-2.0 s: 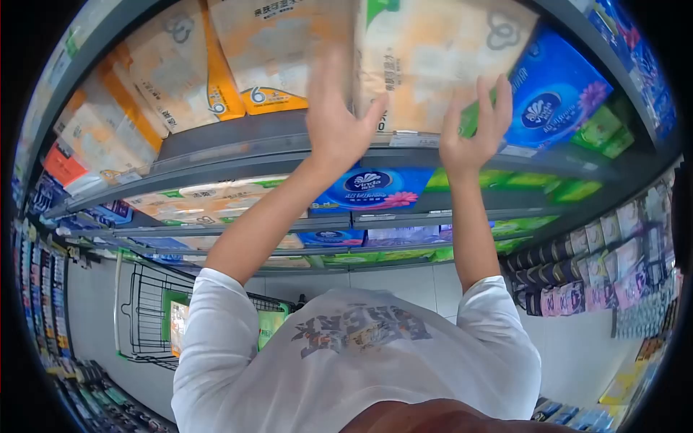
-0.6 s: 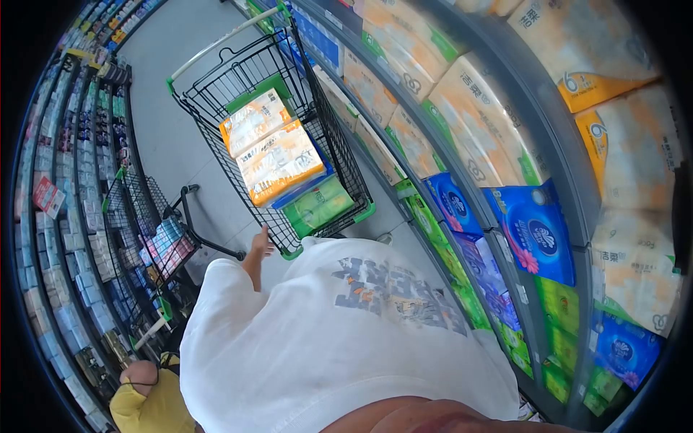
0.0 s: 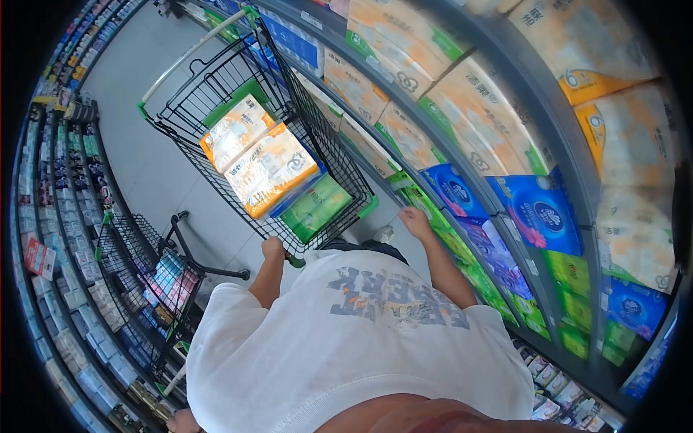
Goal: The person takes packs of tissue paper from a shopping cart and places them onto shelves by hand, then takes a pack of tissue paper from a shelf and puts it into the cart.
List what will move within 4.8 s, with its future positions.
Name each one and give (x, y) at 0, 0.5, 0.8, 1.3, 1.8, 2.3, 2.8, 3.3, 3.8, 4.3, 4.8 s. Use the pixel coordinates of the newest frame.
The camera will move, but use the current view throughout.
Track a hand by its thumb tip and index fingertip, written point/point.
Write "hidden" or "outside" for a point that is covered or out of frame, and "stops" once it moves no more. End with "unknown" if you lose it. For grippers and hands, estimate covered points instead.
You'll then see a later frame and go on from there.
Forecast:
black wire shopping cart with green trim: (260, 143) (263, 133) (266, 132) (254, 117) stops
cream and orange tissue pack: (272, 171) (272, 171) (272, 171) (272, 171) (257, 135) (259, 137) (272, 136) (280, 137) (296, 65) (526, 64) (627, 139)
left hand: (272, 235)/(281, 243) (274, 221)/(279, 227) (273, 221)/(267, 225) (280, 176)/(273, 183) (243, 167)/(253, 175) (255, 171)/(257, 181) (266, 161)/(272, 167) (273, 167)/(289, 170) (297, 170)/(299, 151) (427, 73)/(418, 39) (606, 125)/(616, 103)
right hand: (399, 215)/(402, 210) (424, 246)/(425, 250) (423, 208)/(422, 209) (435, 223)/(436, 226) (394, 207)/(395, 209) (382, 192)/(382, 194) (385, 207)/(388, 208) (322, 170)/(329, 167) (308, 104)/(342, 79) (551, 166)/(578, 127) (649, 226)/(660, 222)

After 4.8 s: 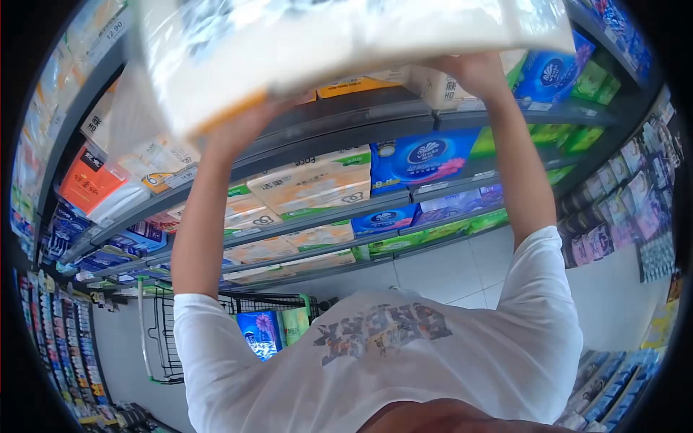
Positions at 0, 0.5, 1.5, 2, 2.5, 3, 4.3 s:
cream and orange tissue pack: (341, 49) (378, 54) (380, 47) (404, 45) stops
cream and orange tissue pack: (209, 344) (209, 344) (209, 344) (209, 344) (209, 344) (209, 344) (209, 328)
left hand: (292, 104)/(276, 77) (340, 100)/(319, 66) (349, 70)/(303, 41) (316, 96)/(279, 66) (268, 312)/(265, 309) (249, 362)/(249, 369) (220, 344)/(218, 350)
right hand: (416, 58)/(418, 32) (422, 73)/(442, 32) (421, 72)/(427, 39) (395, 86)/(399, 52) (385, 266)/(385, 259) (386, 270)/(388, 265) (264, 323)/(265, 314)

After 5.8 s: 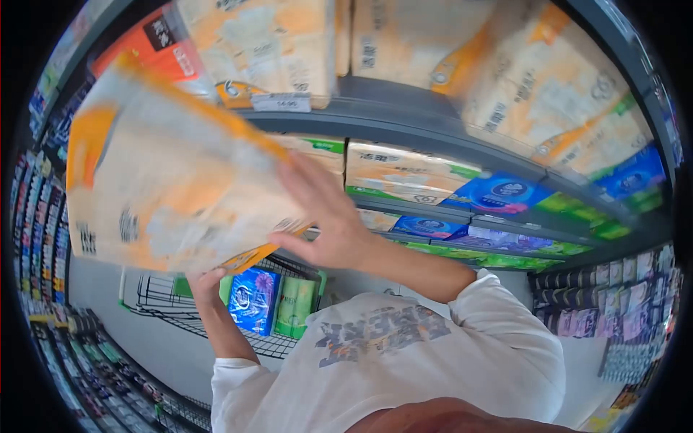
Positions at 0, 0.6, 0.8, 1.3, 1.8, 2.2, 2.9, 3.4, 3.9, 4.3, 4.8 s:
cream and orange tissue pack: (184, 179) (423, 96) (444, 49) (434, 49) (417, 48) (448, 63) (479, 68) stops
blue Vinda tissue pack: (253, 301) (253, 301) (253, 301) (253, 301) (253, 301) (253, 301) (253, 301) (253, 301) (251, 300) (248, 300) (232, 291)
left hand: (222, 270)/(206, 237) (334, 111)/(325, 94) (385, 100)/(376, 75) (388, 74)/(359, 43) (370, 76)/(351, 54) (421, 43)/(427, 5) (338, 144)/(333, 124) (273, 323)/(266, 323) (251, 324)/(250, 328) (240, 328)/(248, 322) (238, 324)/(247, 317)
right hand: (280, 240)/(284, 170) (461, 134)/(494, 112) (490, 119)/(525, 97) (472, 98)/(516, 71) (473, 102)/(515, 75) (489, 88)/(521, 69) (388, 171)/(384, 158) (333, 285)/(329, 274) (276, 286)/(278, 270) (261, 287)/(267, 279) (228, 282)/(226, 266)

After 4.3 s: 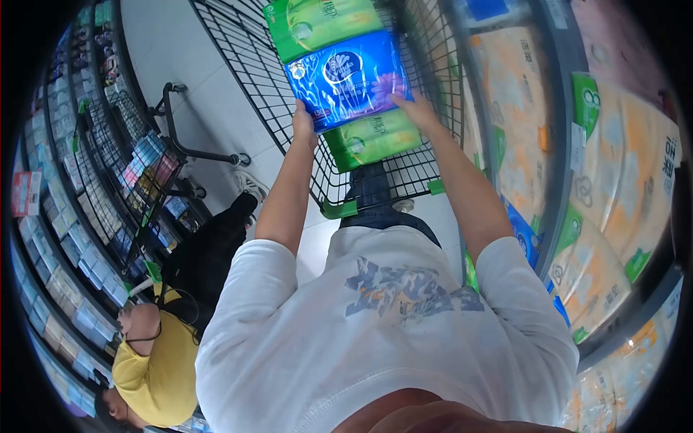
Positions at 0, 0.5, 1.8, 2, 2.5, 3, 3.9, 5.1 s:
blue Vinda tissue pack: (348, 80) (392, 91) (447, 401) (451, 398) (468, 404) outside (521, 419) (528, 418)
left hand: (297, 101)/(314, 100) (319, 120)/(338, 117) (456, 396)/(474, 385) (466, 394)/(485, 383) (479, 395)/(489, 385) outside (513, 427)/(525, 431) outside
right hand: (392, 99)/(402, 93) (435, 111)/(464, 89) (437, 413)/(443, 406) (440, 410)/(445, 402) (463, 415)/(464, 411) outside (511, 430)/(518, 432) (520, 426)/(530, 422)

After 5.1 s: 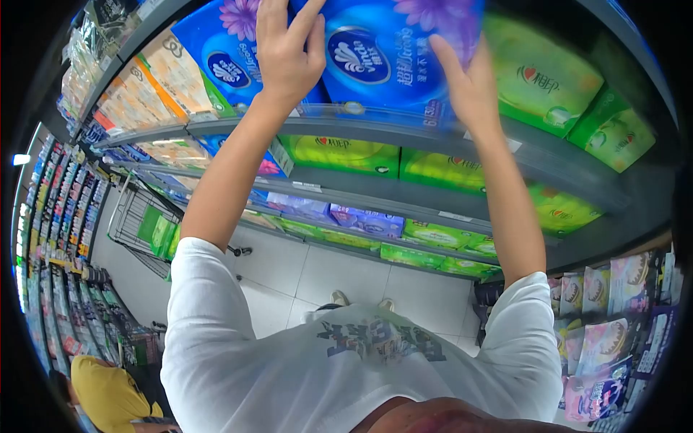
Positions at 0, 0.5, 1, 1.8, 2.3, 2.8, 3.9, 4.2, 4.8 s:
blue Vinda tissue pack: (395, 52) (393, 86) (391, 102) (359, 61) stops
left hand: (317, 17)/outside (322, 42)/(336, 1) (334, 58)/(336, 16) (242, 394)/(245, 398) (231, 367)/(233, 367) (212, 354)/(215, 355) (139, 246)/(142, 246) (149, 247)/(150, 249) (153, 247)/(158, 251)
right hand: (432, 46)/(455, 28) (441, 61)/(461, 42) (439, 72)/(452, 54) (350, 319)/(356, 322) (271, 283)/(277, 287) (265, 282)/(271, 282) (155, 227)/(158, 228) (165, 232)/(170, 230) (158, 227)/(163, 223)

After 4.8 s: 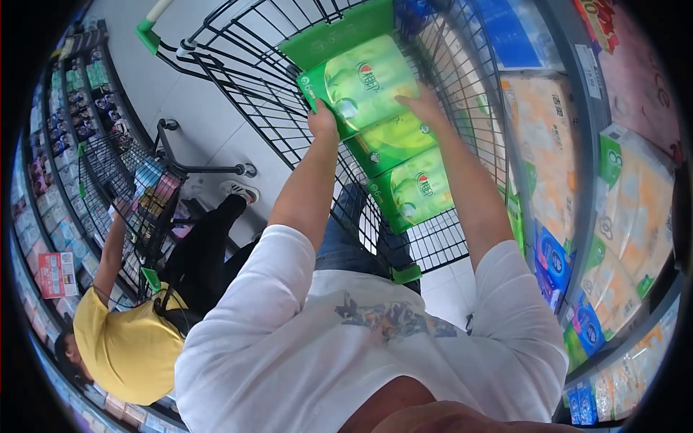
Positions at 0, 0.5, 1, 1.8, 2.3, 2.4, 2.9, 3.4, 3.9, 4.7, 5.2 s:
green tissue pack: (358, 87) (406, 174) (468, 194) (490, 402) (496, 401) (506, 402) (530, 417) (544, 427) (553, 415) (558, 407) (554, 414)
left hand: (317, 100)/(319, 108) (374, 135)/(359, 144) (403, 148)/(403, 139) (498, 400)/(506, 388) (509, 395)/(515, 388) (518, 396)/(523, 388) (541, 414)/(546, 408) (548, 424)/(552, 423) (553, 414)/(561, 413) (556, 404)/(566, 403) (548, 409)/(555, 407)
right hand: (396, 98)/(404, 86) (424, 195)/(430, 192) (494, 264)/(511, 234) (479, 415)/(483, 408) (485, 409)/(484, 404) (495, 410)/(495, 406) (521, 422)/(520, 419) (537, 432)/(539, 431) (549, 418)/(553, 416) (555, 409)/(556, 406) (549, 407)/(551, 409)

